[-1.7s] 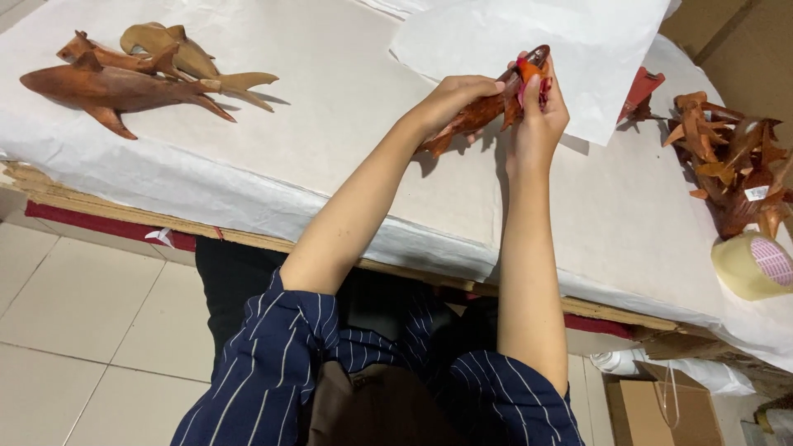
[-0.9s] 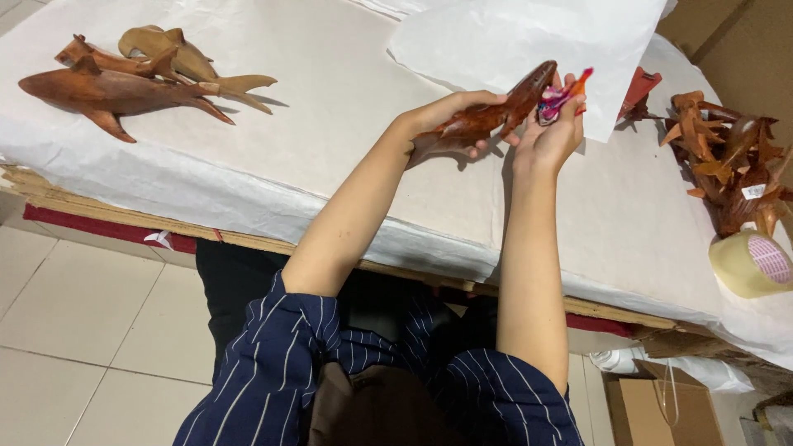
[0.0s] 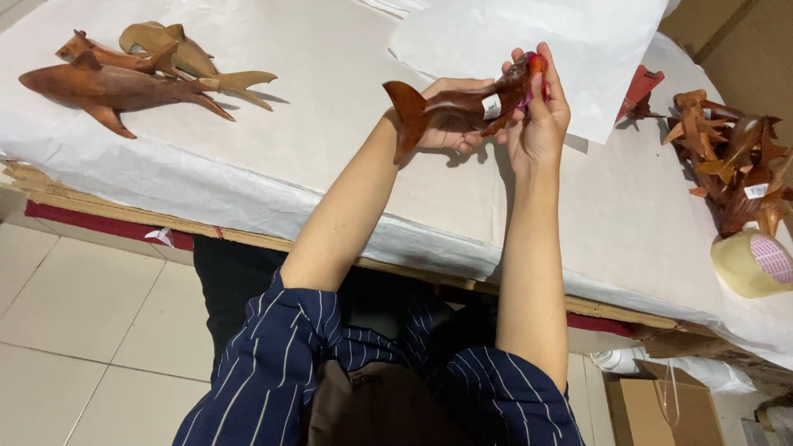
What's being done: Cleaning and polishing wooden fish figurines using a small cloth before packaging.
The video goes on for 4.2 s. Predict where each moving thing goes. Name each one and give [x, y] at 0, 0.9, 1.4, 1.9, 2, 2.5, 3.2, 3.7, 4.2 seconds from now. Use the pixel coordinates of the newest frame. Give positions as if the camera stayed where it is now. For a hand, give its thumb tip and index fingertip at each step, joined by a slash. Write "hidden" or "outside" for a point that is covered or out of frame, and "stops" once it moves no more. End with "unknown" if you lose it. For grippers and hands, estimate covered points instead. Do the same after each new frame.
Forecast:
glossy reddish-brown wooden whale figurine: [463, 109] [482, 126] [459, 65] [489, 58] [479, 59] [463, 58] [471, 79] [480, 120] [449, 98]
small pink and orange cloth: [533, 72] [542, 69] [525, 78] [563, 84] [566, 81] [517, 73] [550, 83] [538, 72] [455, 106]
left hand: [495, 85]/[507, 120] [505, 102]/[506, 102] [477, 37]/[461, 5] [500, 60]/[520, 34] [499, 66]/[523, 53] [476, 59]/[501, 49] [487, 42]/[469, 10] [506, 83]/[505, 80] [446, 41]/[453, 70]
right hand: [536, 73]/[542, 46] [563, 71]/[547, 45] [539, 72]/[531, 54] [586, 85]/[575, 60] [587, 81]/[578, 51] [531, 70]/[507, 68] [549, 86]/[557, 70] [534, 76]/[536, 68] [469, 98]/[452, 92]

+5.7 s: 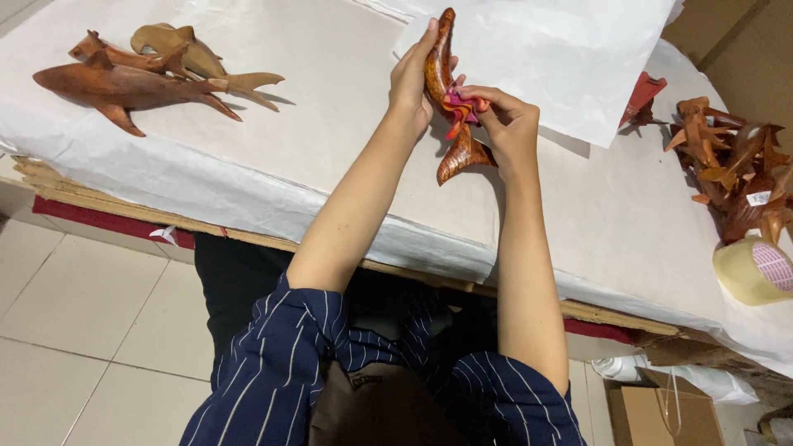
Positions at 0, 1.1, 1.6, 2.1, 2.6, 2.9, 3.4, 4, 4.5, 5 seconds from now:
glossy reddish-brown wooden whale figurine: [446, 94] [458, 111] [467, 117] [471, 122] [456, 109] [448, 96] [476, 119] [470, 127] [471, 135] [469, 136]
small pink and orange cloth: [461, 108] [457, 108] [533, 77] [484, 76] [451, 118] [484, 132] [553, 88] [517, 73] [490, 85] [479, 86]
left hand: [436, 24]/[443, 40] [457, 53]/[456, 73] [468, 63]/[477, 79] [462, 34]/[499, 64] [434, 26]/[472, 61] [414, 19]/[445, 40] [456, 25]/[508, 60] [450, 31]/[499, 81] [459, 29]/[481, 108] [456, 30]/[485, 99]
right hand: [473, 96]/[461, 92] [475, 107]/[458, 95] [536, 82]/[544, 70] [501, 106]/[484, 64] [482, 128]/[452, 114] [498, 137]/[493, 138] [550, 104]/[567, 79] [532, 77]/[532, 65] [510, 86]/[489, 79] [496, 86]/[489, 106]

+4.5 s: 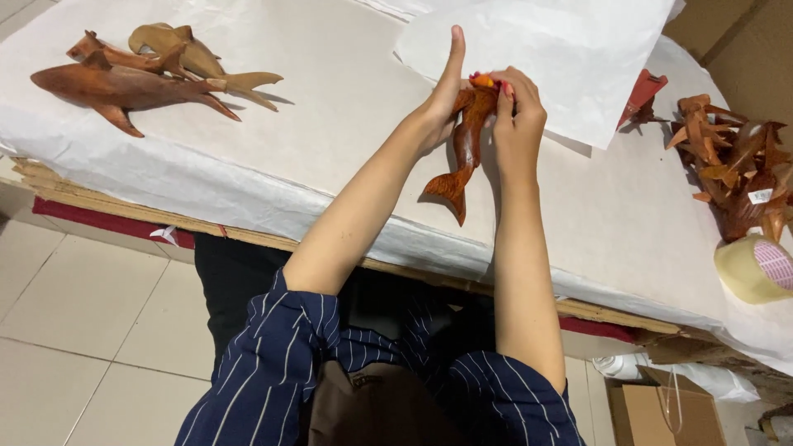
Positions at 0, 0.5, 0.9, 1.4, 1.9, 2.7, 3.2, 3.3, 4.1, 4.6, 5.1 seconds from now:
glossy reddish-brown wooden whale figurine: [470, 134] [468, 135] [473, 132] [486, 139] [502, 112] [493, 89] [474, 59] [474, 59] [492, 72] [488, 69] [465, 51]
small pink and orange cloth: [488, 83] [478, 84] [513, 93] [521, 94] [566, 82] [535, 58] [493, 77] [492, 76] [520, 71] [518, 60] [474, 85]
left hand: [456, 27]/[479, 107] [454, 28]/[484, 98] [511, 58]/[497, 109] [517, 117]/[506, 67] [518, 128]/[523, 109] [504, 81]/[509, 47] [476, 43]/[487, 43] [477, 42]/[486, 41] [500, 70]/[495, 53] [495, 63]/[486, 46] [465, 33]/[473, 38]
right hand: [509, 84]/[487, 77] [495, 84]/[488, 104] [523, 89]/[511, 111] [528, 88]/[516, 91] [586, 91]/[555, 89] [531, 76]/[551, 50] [492, 103]/[492, 60] [491, 101]/[491, 61] [513, 78]/[516, 66] [503, 81]/[516, 56] [468, 95]/[465, 110]

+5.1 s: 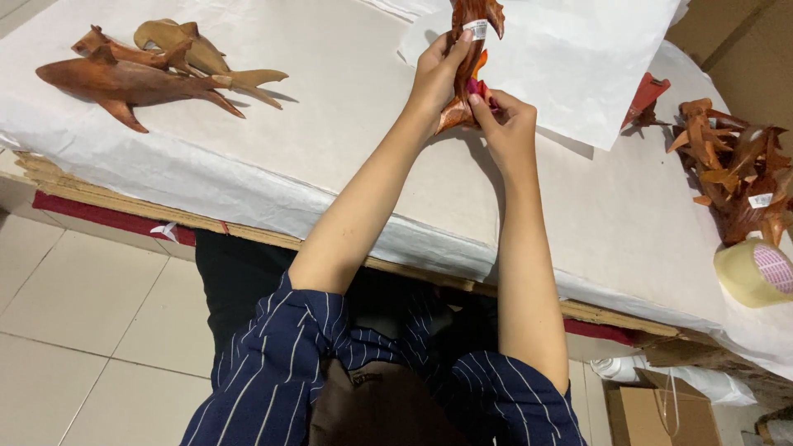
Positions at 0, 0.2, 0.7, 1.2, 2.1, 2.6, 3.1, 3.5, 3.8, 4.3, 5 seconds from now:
glossy reddish-brown wooden whale figurine: [470, 50] [464, 42] [444, 39] [448, 40] [458, 52] [464, 42] [462, 35] [464, 40] [446, 36] [463, 42] [511, 66]
small pink and orange cloth: [478, 84] [502, 104] [532, 54] [530, 59] [533, 86] [537, 83] [561, 77] [489, 69] [491, 80] [521, 58] [521, 59]
left hand: [470, 32]/[478, 37] [463, 24]/[470, 23] [469, 25]/[464, 36] [478, 29]/[466, 44] [504, 51]/[487, 46] [489, 38]/[495, 39] [476, 32]/[477, 29] [474, 46]/[481, 37] [453, 25]/[458, 34] [459, 32]/[471, 62] [509, 63]/[502, 99]
right hand: [472, 94]/[469, 109] [477, 88]/[482, 110] [537, 79]/[532, 63] [540, 78]/[529, 57] [513, 80]/[529, 82] [536, 75]/[539, 98] [577, 81]/[559, 92] [484, 86]/[472, 89] [482, 86]/[480, 93] [514, 75]/[525, 45] [529, 75]/[539, 49]

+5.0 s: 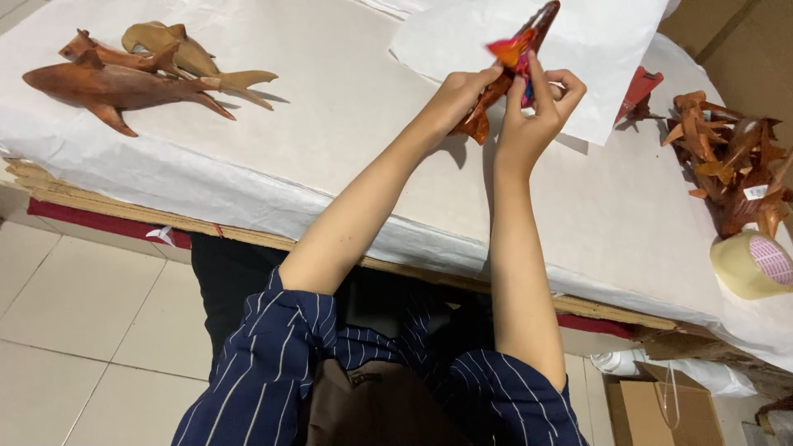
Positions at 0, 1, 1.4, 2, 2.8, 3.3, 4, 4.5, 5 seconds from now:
glossy reddish-brown wooden whale figurine: [506, 68] [499, 63] [504, 66] [500, 68] [498, 60] [514, 106] [519, 52] [489, 48] [480, 40]
small pink and orange cloth: [515, 61] [533, 68] [549, 68] [522, 65] [536, 70] [586, 85] [593, 76] [566, 71] [580, 80]
left hand: [503, 64]/[497, 101] [495, 65]/[504, 84] [498, 68]/[509, 88] [494, 69]/[493, 99] [492, 64]/[500, 88] [512, 120]/[522, 103] [502, 70]/[514, 39] [437, 75]/[500, 33] [441, 65]/[483, 26]
right hand: [523, 76]/[533, 51] [525, 81]/[521, 70] [546, 81]/[536, 79] [528, 82]/[537, 63] [543, 77]/[549, 65] [590, 94]/[608, 77] [601, 87]/[590, 68] [567, 78]/[561, 64] [577, 92]/[596, 77]

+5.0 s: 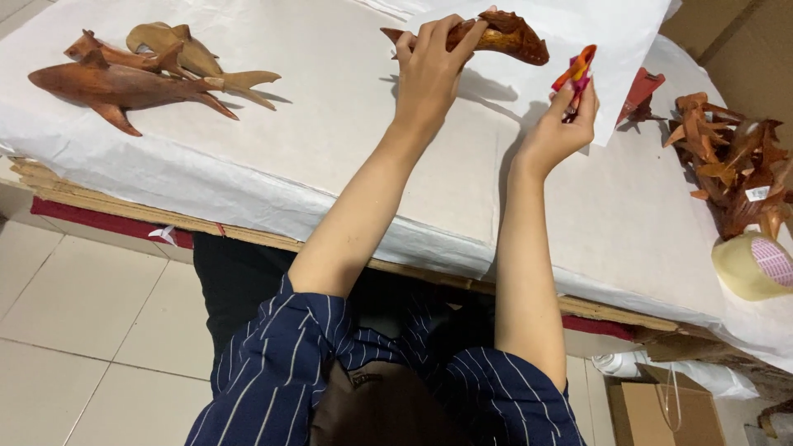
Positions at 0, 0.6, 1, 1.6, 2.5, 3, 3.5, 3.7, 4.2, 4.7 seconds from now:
glossy reddish-brown wooden whale figurine: [478, 36] [492, 47] [499, 50] [498, 59] [486, 42] [481, 47] [471, 35] [480, 44] [494, 82] [511, 85]
small pink and orange cloth: [576, 76] [573, 67] [557, 84] [561, 77] [541, 67] [505, 83] [551, 81] [533, 73] [523, 64] [571, 60]
left hand: [440, 61]/[481, 22] [484, 64]/[496, 33] [479, 69]/[498, 39] [481, 71]/[511, 42] [480, 60]/[490, 13] [486, 45]/[473, 35] [457, 23]/[458, 10] [454, 23]/[485, 32] [507, 62]/[516, 66] [511, 64]/[497, 97]
right hand: [573, 87]/[592, 73] [572, 76]/[568, 63] [575, 77]/[545, 85] [592, 82]/[562, 60] [552, 68]/[540, 64] [489, 82]/[508, 76] [543, 79]/[551, 78] [524, 84]/[539, 47] [518, 72]/[543, 36] [566, 69]/[591, 38]

